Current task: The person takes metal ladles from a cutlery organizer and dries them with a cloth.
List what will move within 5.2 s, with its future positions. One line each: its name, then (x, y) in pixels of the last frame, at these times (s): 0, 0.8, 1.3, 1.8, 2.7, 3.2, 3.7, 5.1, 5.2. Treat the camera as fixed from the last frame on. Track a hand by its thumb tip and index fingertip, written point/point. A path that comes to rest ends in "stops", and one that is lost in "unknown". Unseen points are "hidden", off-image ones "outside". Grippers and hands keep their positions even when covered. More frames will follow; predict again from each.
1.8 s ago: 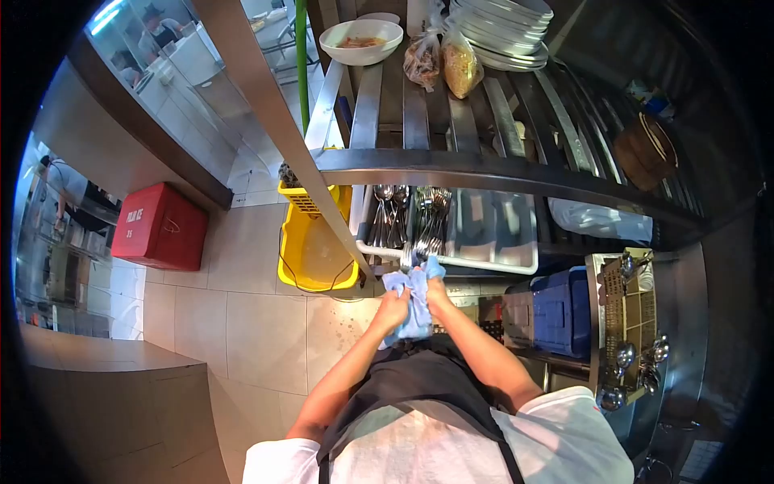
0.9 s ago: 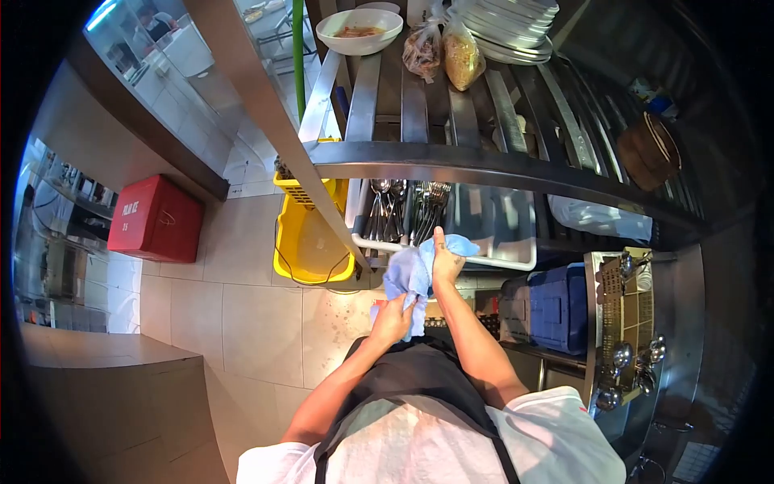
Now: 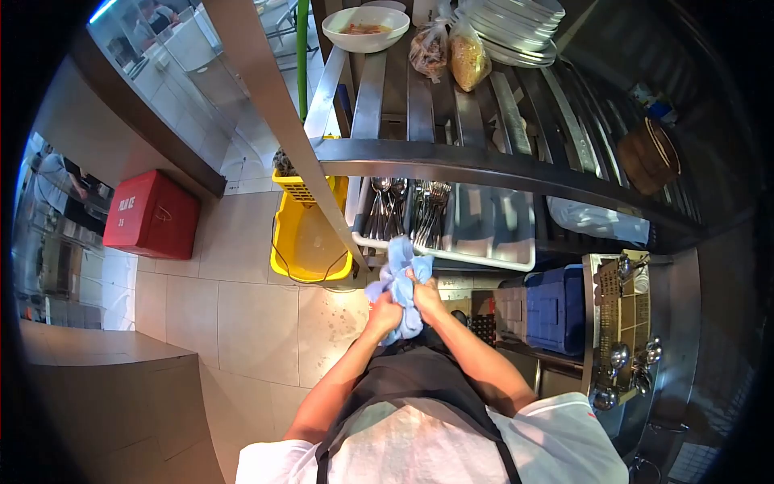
light blue cloth: (402, 286) (445, 325) (517, 365) (573, 381) (626, 392) (606, 391) (548, 389) hidden hidden
bunch of metal ladles: (618, 356) (618, 356) (618, 356) (618, 356) (618, 356) (618, 356) (615, 359) (612, 395) (613, 396)
left hand: (404, 291)/(404, 285) (382, 313)/(399, 296) (517, 346)/(524, 335) (575, 366)/(577, 363) (631, 364)/(633, 379) (608, 395)/(612, 391) (544, 380)/(553, 362) unknown
right hand: (411, 264)/(405, 265) (508, 320)/(516, 319) (636, 363)/(636, 361) (666, 359)/(673, 360) (663, 349)/(668, 347) (667, 354)/(671, 349) (619, 382)/(644, 341) (633, 403)/(635, 382) (630, 408)/(637, 382)

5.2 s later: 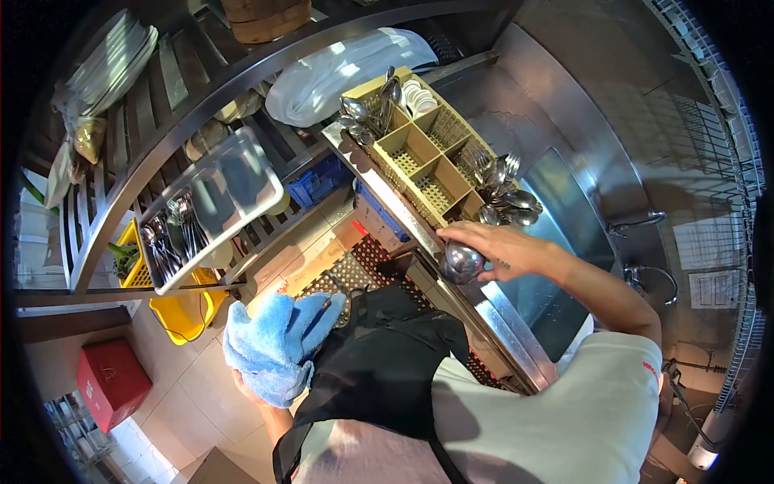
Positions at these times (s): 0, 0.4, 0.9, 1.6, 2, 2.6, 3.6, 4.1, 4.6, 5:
light blue cloth: hidden hidden hidden (273, 347) (273, 338) (273, 335) (177, 374) (157, 363) (199, 387) (188, 388)
bunch of metal ladles: (462, 261) (463, 262) (465, 261) (459, 253) (462, 260) (461, 217) (358, 214) (179, 319) (172, 320) (129, 359)
right hand: (489, 269)/(452, 234) (483, 281)/(465, 237) (482, 263)/(458, 229) (473, 259)/(450, 225) (476, 267)/(450, 234) (448, 241)/(457, 171) (287, 310)/(292, 154) (128, 382)/(100, 342) (135, 348)/(140, 354) (221, 358)/(215, 357)

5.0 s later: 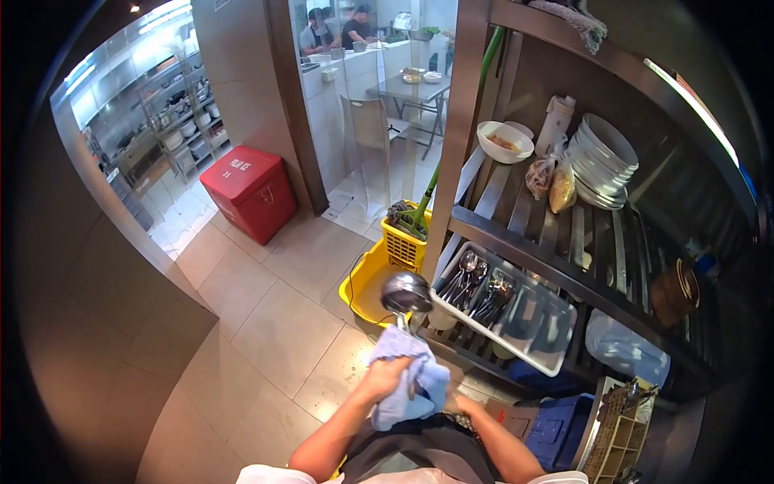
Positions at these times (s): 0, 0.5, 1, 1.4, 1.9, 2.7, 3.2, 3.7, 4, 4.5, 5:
light blue cloth: (408, 378) (364, 353) (375, 364) (363, 336) (392, 365) (454, 349) (459, 364) (479, 391) (466, 388) (490, 365) (460, 363)
bunch of metal ladles: (406, 298) (293, 235) (272, 228) (281, 204) (302, 259) (429, 306) (462, 326) (497, 361) (506, 384) (478, 321) (493, 358)
metal ladle: hidden hidden hidden hidden hidden (453, 315) (480, 353) hidden hidden hidden hidden
left hand: (414, 358)/(419, 359) (323, 303)/(317, 288) (295, 274)/(306, 276) (302, 256)/(310, 255) (318, 296)/(323, 300) (424, 358)/(425, 354) (424, 359)/(426, 353) (458, 382)/(454, 378) (455, 392)/(456, 383) (448, 373)/(450, 370) (445, 372)/(447, 369)
right hand: (436, 394)/(425, 383) (460, 357)/(450, 362) (469, 409)/(457, 397) (478, 354)/(475, 363) (476, 371)/(454, 383) (473, 325)/(470, 320) (488, 357)/(491, 343) (499, 371)/(500, 367) (489, 376)/(487, 371) (512, 343)/(516, 338) (505, 353)/(504, 346)

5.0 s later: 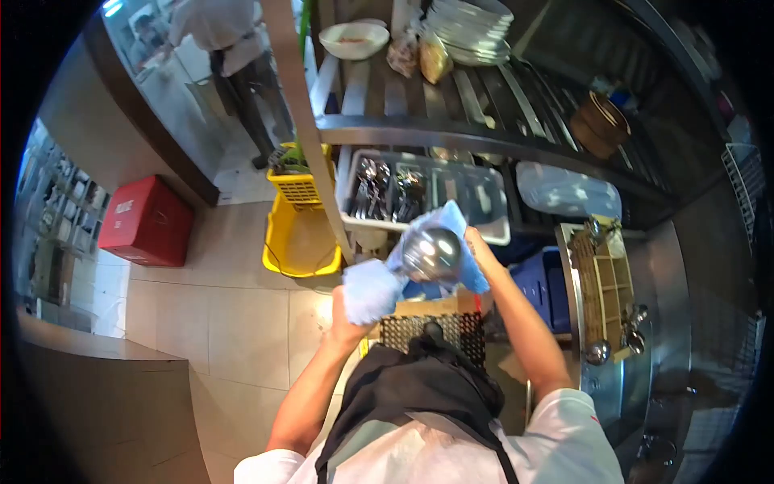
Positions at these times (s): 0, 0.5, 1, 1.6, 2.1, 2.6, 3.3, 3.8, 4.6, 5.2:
light blue cloth: (399, 276) (432, 246) (392, 292) (401, 261) (417, 250) (434, 255) (452, 270) (436, 253) (386, 253) (379, 257)
bunch of metal ladles: (431, 254) (397, 219) (423, 248) (371, 225) (379, 226) (385, 206) (427, 232) (429, 213) (358, 219) (349, 208)
metal ladle: hidden hidden hidden (448, 215) (451, 214) (436, 194) (447, 224) (446, 187) stops
left hand: (388, 293)/(389, 289) (405, 286)/(404, 283) (389, 298)/(391, 285) (390, 291)/(393, 289) (394, 289)/(395, 284) (418, 254)/(415, 253) (441, 264)/(443, 270) (428, 250)/(429, 253) (378, 271)/(376, 272) (353, 254)/(353, 254)
right hand: (441, 243)/(437, 236) (459, 211)/(460, 202) (452, 236)/(450, 223) (426, 233)/(417, 230) (457, 216)/(450, 213) (445, 231)/(436, 228) (463, 225)/(458, 227) (450, 210)/(444, 210) (413, 213)/(412, 217) (412, 228)/(428, 208)

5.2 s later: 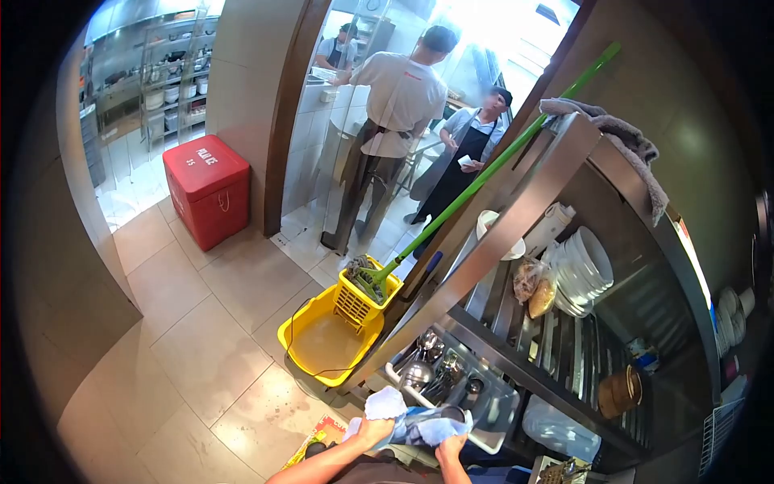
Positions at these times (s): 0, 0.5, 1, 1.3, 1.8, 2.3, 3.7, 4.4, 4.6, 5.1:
light blue cloth: (411, 423) (418, 437) (408, 431) (410, 414) (420, 403) (420, 392) (440, 407) (392, 428) (412, 417) (429, 408)
bunch of metal ladles: (416, 376) (424, 413) (443, 419) (435, 394) (435, 384) (456, 385) (415, 359) (426, 433) (445, 411) (439, 392)
metal ladle: (449, 415) (439, 429) hidden hidden hidden hidden (424, 357) hidden hidden hidden
left hand: (395, 412)/(395, 411) (403, 446)/(402, 443) (406, 439)/(404, 431) (406, 419)/(408, 410) (407, 414)/(405, 408) (418, 416)/(423, 408) (389, 403)/(390, 396) (387, 437)/(384, 431) (406, 429)/(407, 424) (411, 422)/(418, 414)
right hand: (450, 417)/(468, 408) (441, 428)/(456, 419) (431, 417)/(428, 412) (444, 400)/(442, 391) (447, 388)/(449, 380) (481, 380)/(484, 371) (488, 399)/(478, 387) (424, 416)/(420, 410) (445, 405)/(445, 393) (470, 381)/(470, 371)

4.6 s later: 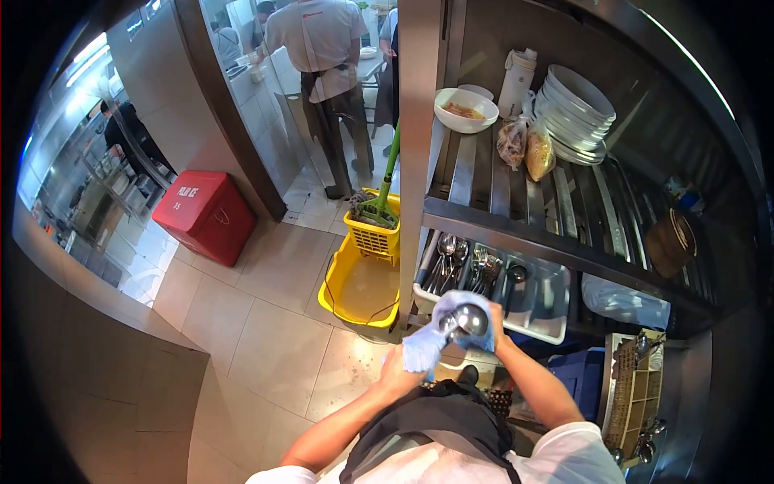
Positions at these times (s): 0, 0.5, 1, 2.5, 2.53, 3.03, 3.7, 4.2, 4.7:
light blue cloth: (433, 339) (445, 324) (442, 318) (499, 339) (501, 338) (504, 334) (495, 316) (479, 322) (520, 318)
bunch of metal ladles: (467, 322) (452, 302) (469, 302) (504, 311) (505, 310) (490, 305) (486, 308) (504, 333) (509, 308)
left hand: (431, 355)/(431, 348) (433, 345)/(437, 335) (445, 355)/(447, 348) (487, 332)/(490, 336) (489, 332)/(491, 335) (493, 333)/(480, 347) (467, 349)/(467, 346) (461, 343)/(456, 333) (489, 355)/(489, 349)
right hand: (465, 314)/(460, 302) (478, 280)/(475, 269) (473, 289)/(468, 285) (515, 318)/(515, 306) (515, 317)/(518, 303) (521, 313)/(520, 311) (523, 288)/(521, 281) (494, 321)/(488, 317) (525, 298)/(518, 290)

